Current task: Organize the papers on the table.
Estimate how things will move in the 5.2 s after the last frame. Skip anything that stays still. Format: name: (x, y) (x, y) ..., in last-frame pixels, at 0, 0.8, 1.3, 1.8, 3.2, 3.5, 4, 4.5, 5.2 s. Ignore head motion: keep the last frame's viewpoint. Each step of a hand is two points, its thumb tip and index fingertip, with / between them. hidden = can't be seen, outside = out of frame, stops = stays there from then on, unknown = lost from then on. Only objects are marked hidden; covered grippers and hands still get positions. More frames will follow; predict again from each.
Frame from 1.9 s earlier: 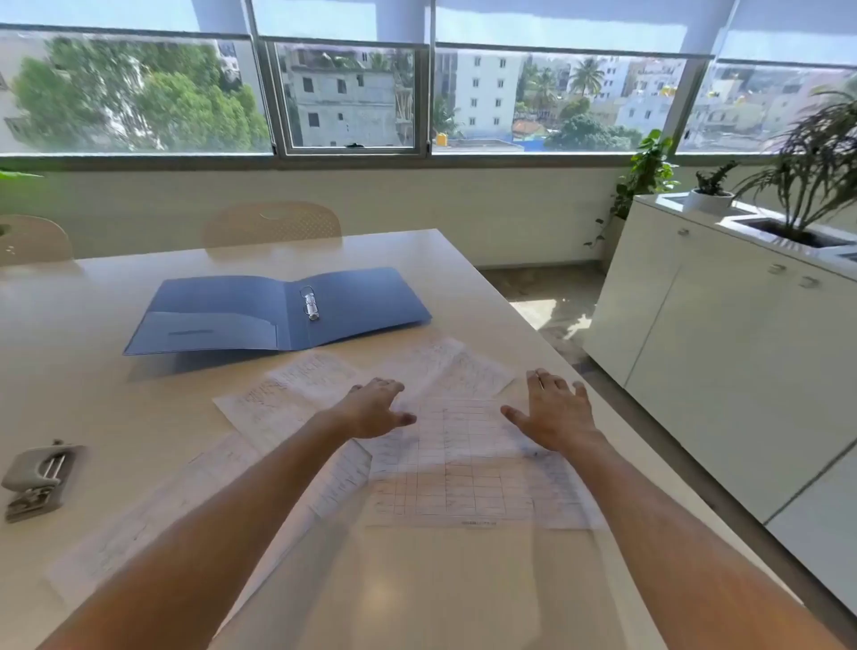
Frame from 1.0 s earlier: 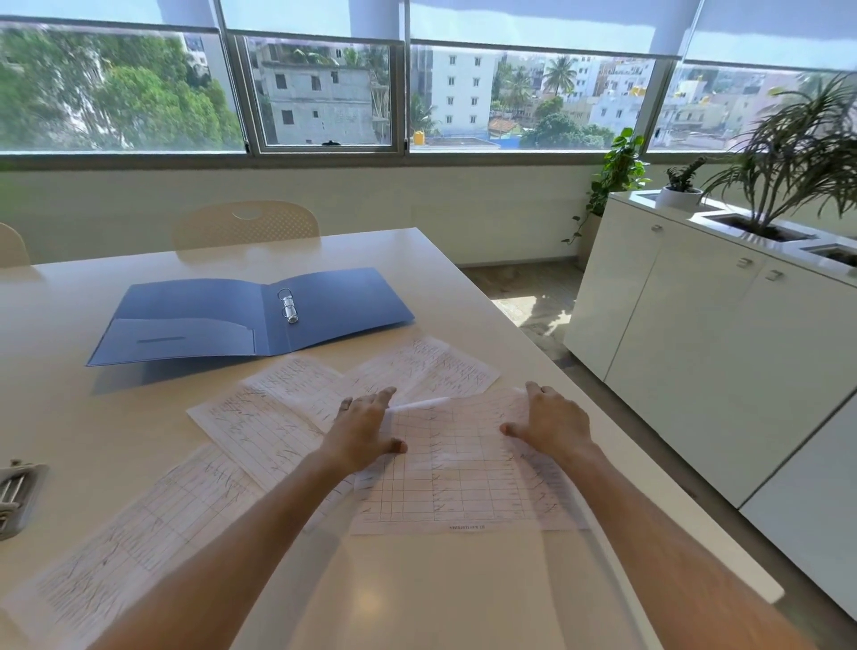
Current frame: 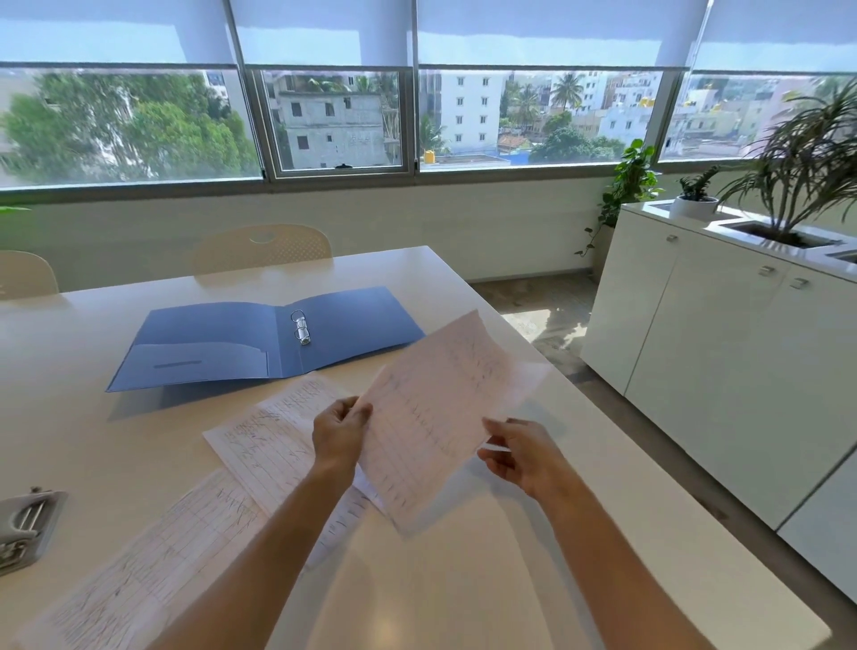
handwritten paper sheet: (435, 413) (433, 445) (434, 446) (447, 396) (497, 362) (497, 362) (452, 343) (471, 420) (488, 365)
handwritten paper sheet: (400, 400) (374, 402) (388, 379) (388, 314) hidden hidden hidden hidden hidden
left hand: (366, 399)/(369, 400) (382, 427)/(351, 393) (376, 426)/(367, 406) (382, 383)/(379, 367) (447, 379)/(454, 374) (449, 384)/(457, 382) (451, 366)/(447, 356) (333, 346)/(379, 366) (409, 356)/(415, 355)
right hand: (480, 424)/(487, 435) (478, 447)/(483, 451) (477, 447)/(482, 455) (479, 412)/(483, 407) (527, 386)/(536, 381) (525, 406)/(532, 399) (523, 383)/(527, 365) (558, 406)/(544, 398) (565, 363)/(561, 355)

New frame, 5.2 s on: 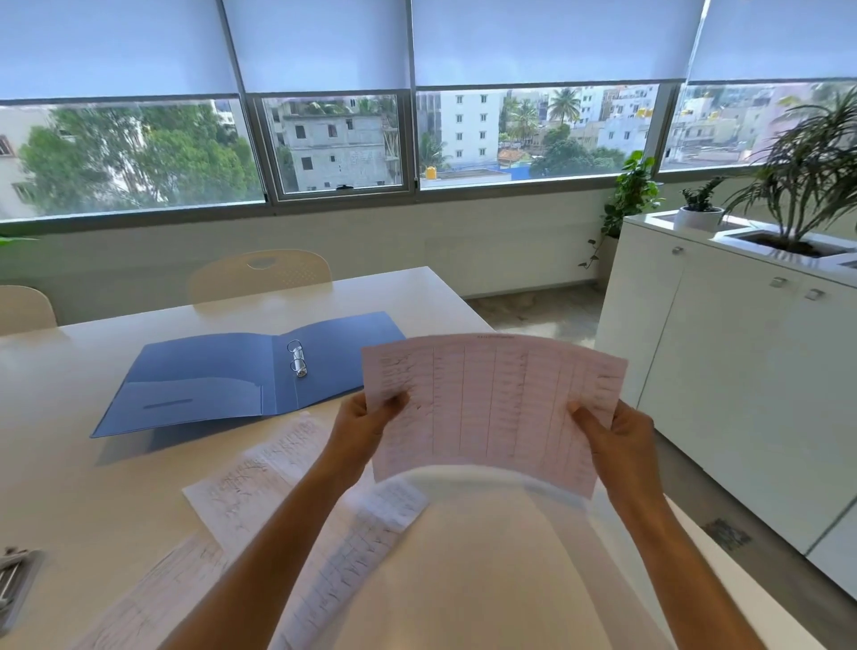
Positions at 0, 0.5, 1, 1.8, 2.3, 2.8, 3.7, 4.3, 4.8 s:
handwritten paper sheet: (489, 406) (493, 409) (478, 395) (382, 401) (338, 404) (342, 416) (344, 390) (388, 371) (415, 349)
handwritten paper sheet: (268, 499) (268, 499) (268, 499) (268, 499) (305, 521) (297, 525) (224, 518) (249, 475) (309, 430)
left hand: (404, 397)/(411, 395) (424, 419)/(430, 415) (392, 388)/(400, 387) (275, 393)/(284, 386) (220, 478)/(182, 470) (221, 488)/(194, 494) (232, 392)/(218, 352) (245, 359)/(297, 351) (350, 364)/(352, 347)
right hand: (572, 402)/(568, 394) (556, 435)/(558, 427) (546, 377)/(597, 312) (427, 365)/(442, 384) (381, 355)/(386, 380) (379, 371)/(381, 392) (398, 376)/(393, 380) (432, 373)/(427, 379) (471, 366)/(475, 360)

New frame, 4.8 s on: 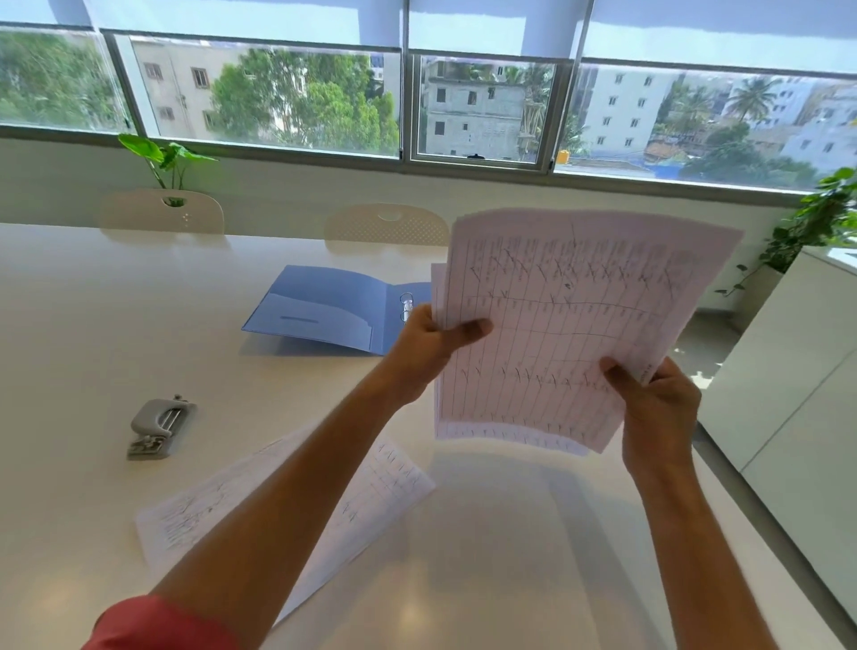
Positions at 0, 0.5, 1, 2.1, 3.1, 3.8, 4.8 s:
handwritten paper sheet: (549, 328) (556, 374) (546, 377) (526, 434) (535, 391) (540, 387) (444, 366)
left hand: (481, 325)/(488, 309) (503, 355)/(508, 344) (500, 379)/(502, 366) (436, 368)/(450, 380) (445, 370)/(452, 368) (446, 367)/(458, 362) (370, 347)/(369, 328)
right hand: (602, 363)/(611, 357) (595, 386)/(604, 377) (580, 397)/(589, 389) (598, 426)/(595, 419) (616, 405)/(620, 402) (615, 400)/(628, 382) (492, 350)/(492, 359)

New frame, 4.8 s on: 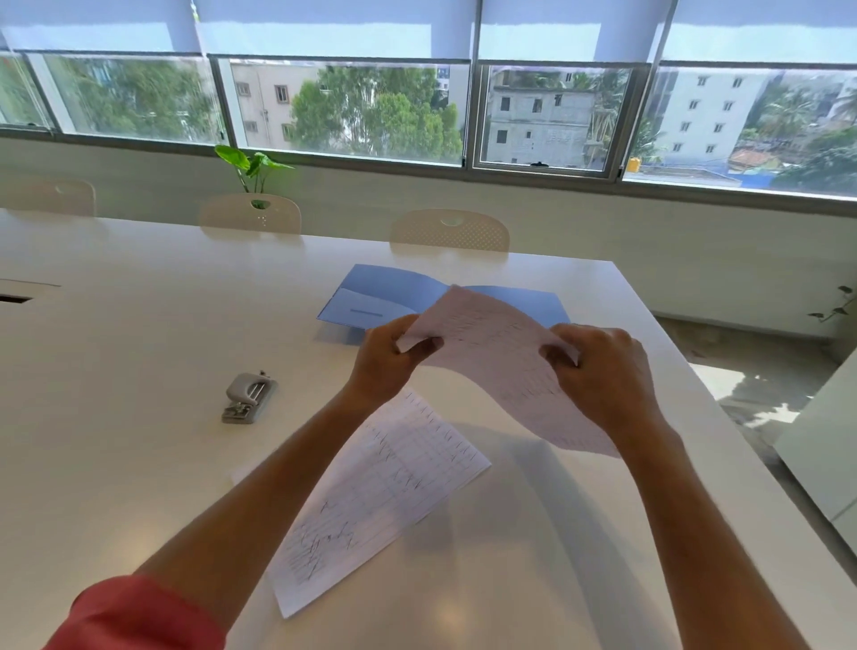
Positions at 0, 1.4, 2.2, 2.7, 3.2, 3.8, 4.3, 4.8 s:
handwritten paper sheet: (506, 359) (515, 366) (466, 452) (478, 385) (495, 341) (490, 367) (443, 325) (470, 342)
handwritten paper sheet: (368, 489) (371, 497) (451, 584) hidden hidden hidden hidden hidden
left hand: (438, 337)/(437, 320) (384, 420)/(374, 407) (405, 386)/(418, 399) (430, 336)/(429, 327) (433, 322)/(442, 322) (448, 380)/(451, 372) (426, 361)/(420, 361) (415, 367)/(421, 354)
right hand: (555, 347)/(554, 356) (572, 341)/(563, 342) (512, 452)/(505, 442) (524, 391)/(539, 380) (543, 356)/(542, 356) (524, 392)/(525, 393) (529, 401)/(526, 383) (535, 395)/(528, 394)

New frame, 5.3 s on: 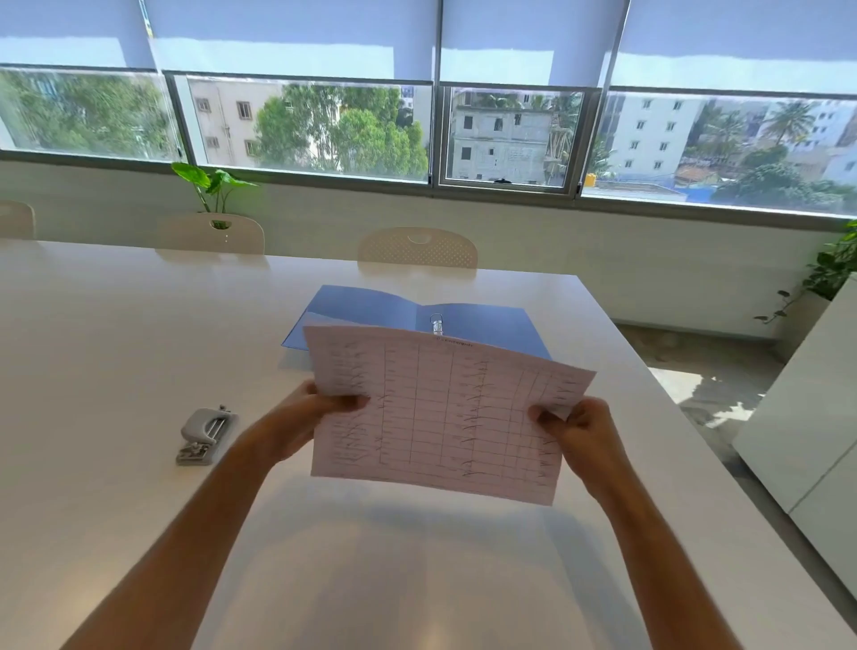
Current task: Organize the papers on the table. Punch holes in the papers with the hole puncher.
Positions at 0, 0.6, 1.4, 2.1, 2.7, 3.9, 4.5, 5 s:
handwritten paper sheet: (442, 409) (453, 410) (468, 399) (457, 381) (428, 350) (388, 437) (377, 448) (386, 446)
gray metal hole puncher: (205, 434) (205, 434) (205, 434) (205, 434) (205, 434) (204, 426) (195, 435) (235, 430)
left hand: (368, 405)/(373, 388) (390, 424)/(387, 412) (393, 408)/(398, 395) (401, 378)/(396, 377) (342, 379)/(344, 361) (208, 401)/(200, 393) (204, 419)/(186, 434) (242, 424)/(241, 429)
right hand: (534, 410)/(527, 404) (524, 425)/(523, 415) (556, 409)/(573, 383) (509, 361)/(508, 358) (490, 334)/(505, 345) (433, 415)/(428, 418) (421, 423)/(415, 424) (434, 429)/(427, 430)

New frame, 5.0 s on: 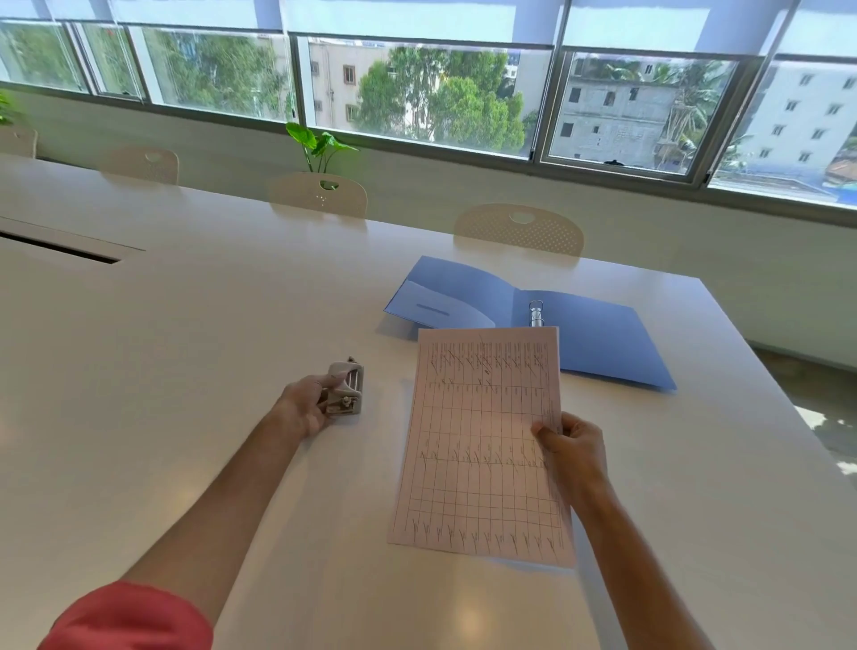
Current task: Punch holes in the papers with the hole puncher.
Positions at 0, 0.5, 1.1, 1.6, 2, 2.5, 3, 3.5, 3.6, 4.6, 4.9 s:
handwritten paper sheet: (485, 432) (539, 442) (581, 471) (576, 460) (575, 455) (566, 451) (565, 455) stops
gray metal hole puncher: (343, 387) (428, 411) (488, 434) stops
left hand: (347, 382)/(345, 386) (425, 409)/(430, 410) (483, 431)/(488, 435) stops
right hand: (538, 425)/(530, 424) (596, 444)/(588, 442) (643, 479)/(636, 470) (638, 466)/(631, 456) (640, 450)/(628, 448) (625, 450)/(619, 442) (622, 458)/(614, 449) stops

